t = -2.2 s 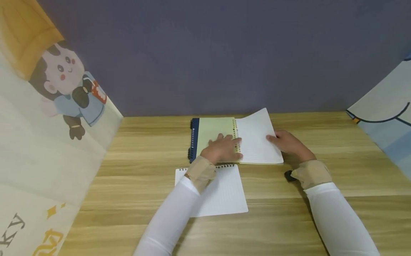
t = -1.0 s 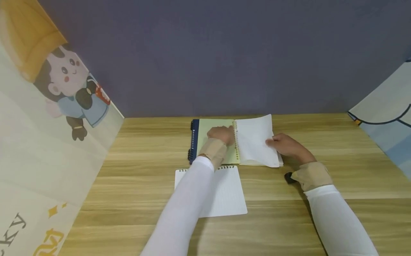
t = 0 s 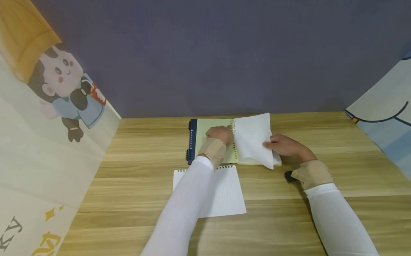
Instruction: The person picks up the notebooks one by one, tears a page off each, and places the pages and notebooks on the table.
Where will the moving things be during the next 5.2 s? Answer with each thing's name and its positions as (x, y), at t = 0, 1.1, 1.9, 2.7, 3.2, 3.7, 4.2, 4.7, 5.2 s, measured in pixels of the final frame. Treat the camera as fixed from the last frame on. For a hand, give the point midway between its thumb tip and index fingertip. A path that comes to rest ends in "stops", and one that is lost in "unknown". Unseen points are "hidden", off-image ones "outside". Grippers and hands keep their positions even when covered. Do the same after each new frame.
white lined notebook page: (253, 140) (254, 139) (257, 139) (259, 136) (259, 138) (261, 135) (263, 135) (266, 135) (261, 136)
left hand: (228, 132) (227, 131) (230, 131) (233, 142) stops
right hand: (272, 147) (275, 147) (274, 149) (270, 155) (272, 158) (274, 154) (275, 152) (280, 147) (276, 147)

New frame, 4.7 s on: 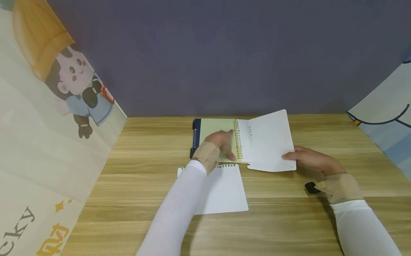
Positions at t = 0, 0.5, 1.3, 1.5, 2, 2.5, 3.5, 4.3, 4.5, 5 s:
white lined notebook page: (271, 142) (265, 143) (255, 137) (242, 151) (240, 177) (244, 186) (248, 193) stops
left hand: (236, 144) (236, 146) (236, 153) (235, 155) (237, 149) (235, 151) unknown
right hand: (284, 156) (280, 155) (270, 140) (259, 156) (256, 188) (254, 201) (251, 193) (254, 148) stops

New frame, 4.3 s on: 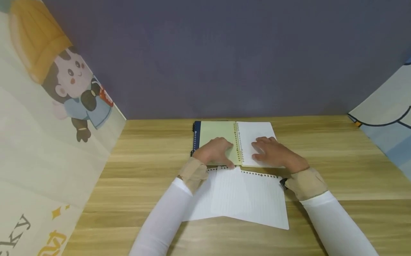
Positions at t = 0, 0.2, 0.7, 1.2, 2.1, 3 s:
light green spiral notebook: (240, 144) (240, 144) (239, 143) (241, 142) (259, 140) (260, 143)
left hand: (236, 157) (236, 159) (235, 162) (238, 150) (257, 144) (251, 161)
right hand: (255, 150) (255, 150) (255, 150) (255, 150) (251, 151) (283, 144)

